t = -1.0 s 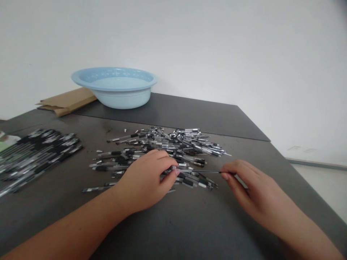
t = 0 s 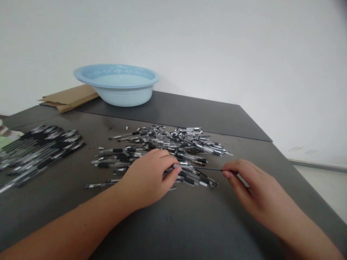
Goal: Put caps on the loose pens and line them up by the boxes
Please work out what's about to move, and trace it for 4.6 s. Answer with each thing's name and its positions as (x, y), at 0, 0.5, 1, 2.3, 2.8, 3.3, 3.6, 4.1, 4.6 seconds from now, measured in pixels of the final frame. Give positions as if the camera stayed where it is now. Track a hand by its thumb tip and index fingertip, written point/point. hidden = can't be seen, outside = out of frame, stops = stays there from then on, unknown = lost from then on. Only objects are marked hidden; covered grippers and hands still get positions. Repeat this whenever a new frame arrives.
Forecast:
clear pen with black grip: (169, 169) (170, 170) (172, 167) (178, 171) hidden hidden hidden hidden hidden
thin black ink refill: (213, 169) (212, 169) (201, 166) hidden hidden hidden hidden hidden hidden
left hand: (178, 168)/(178, 168) (178, 170)/(178, 168) (180, 166)/(172, 175) (179, 176)/(182, 182) (155, 195)/(181, 194) (149, 191)/(179, 188) (147, 190)/(179, 187) (154, 187)/(180, 185) (164, 167)/(176, 176)
right hand: (226, 176)/(222, 173) (226, 177)/(221, 174) (239, 153)/(225, 149) (234, 153)/(229, 148) (150, 129)/(148, 127) (141, 134)/(140, 130) (140, 139)/(141, 135) (137, 136)/(138, 136) (182, 161)/(182, 158)

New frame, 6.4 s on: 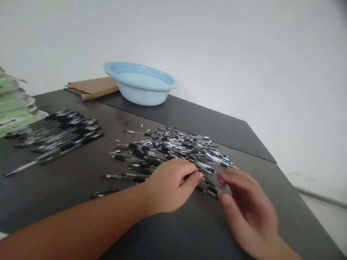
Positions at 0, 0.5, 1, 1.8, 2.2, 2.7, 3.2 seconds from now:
clear pen with black grip: (195, 173) (196, 177) (192, 174) (200, 179) (199, 180) (199, 180) (198, 176)
left hand: (202, 177)/(193, 187) (200, 181)/(190, 189) (199, 176)/(193, 184) (195, 182)/(201, 184) (195, 182)/(200, 184) (196, 187)/(198, 186) (197, 184)/(191, 184)

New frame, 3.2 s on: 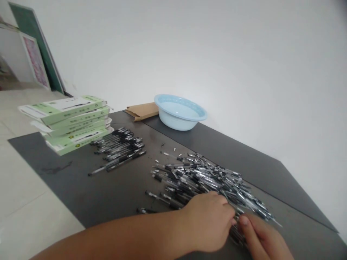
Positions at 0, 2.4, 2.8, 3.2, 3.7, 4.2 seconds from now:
clear pen with black grip: (236, 215) hidden (240, 224) (240, 227) (242, 230) (242, 231)

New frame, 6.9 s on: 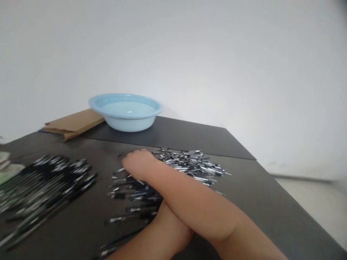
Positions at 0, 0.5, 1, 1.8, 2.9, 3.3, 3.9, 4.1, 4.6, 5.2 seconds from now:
clear pen with black grip: hidden (208, 176) (207, 196) (206, 188) hidden hidden hidden (214, 187) (207, 191) (198, 195)
left hand: (209, 191)/(206, 181) (211, 214)/(206, 210) (199, 197)/(200, 198) (212, 209)/(213, 197) unknown
right hand: (132, 167)/(127, 169) (213, 181)/(205, 175) (214, 197)/(206, 195) (215, 194)/(206, 190) unknown

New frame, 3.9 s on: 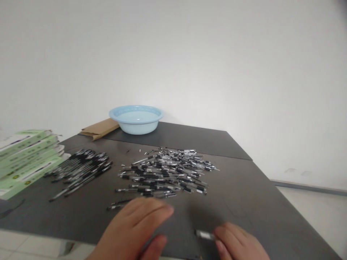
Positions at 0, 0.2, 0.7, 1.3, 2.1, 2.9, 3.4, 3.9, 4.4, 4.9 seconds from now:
clear pen with black grip: hidden (190, 172) (185, 174) (178, 176) (180, 173) (180, 173) (180, 173) (180, 173) (181, 173) (180, 171)
thin black ink refill: hidden hidden hidden (166, 141) (210, 166) (210, 165) (209, 165) (210, 165) (210, 166) hidden

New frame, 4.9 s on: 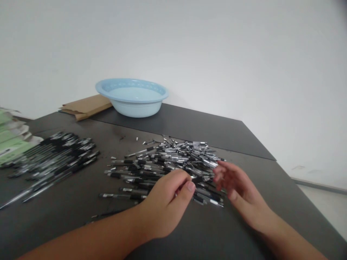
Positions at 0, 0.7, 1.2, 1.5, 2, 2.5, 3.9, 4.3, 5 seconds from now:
clear pen with black grip: (194, 181) (189, 191) (197, 195) (196, 194) (197, 177) (197, 184) (203, 194) (202, 192) (123, 198)
small silver pen tip: hidden hidden hidden hidden (233, 178) (223, 187) hidden hidden hidden
left hand: (193, 182)/(188, 197) (185, 198)/(185, 204) (195, 204)/(190, 204) (193, 202)/(187, 206) (193, 180)/(185, 191) (197, 188)/(189, 196) (199, 196)/(191, 199) (199, 197)/(190, 201) (119, 207)/(127, 192)
right hand: (231, 191)/(220, 163) (151, 139)/(145, 138) (141, 147)/(140, 149) (165, 147)/(162, 149) (233, 185)/(233, 182) (225, 191)/(224, 188) (217, 200)/(212, 199) (218, 203)/(212, 198) (225, 188)/(224, 176)

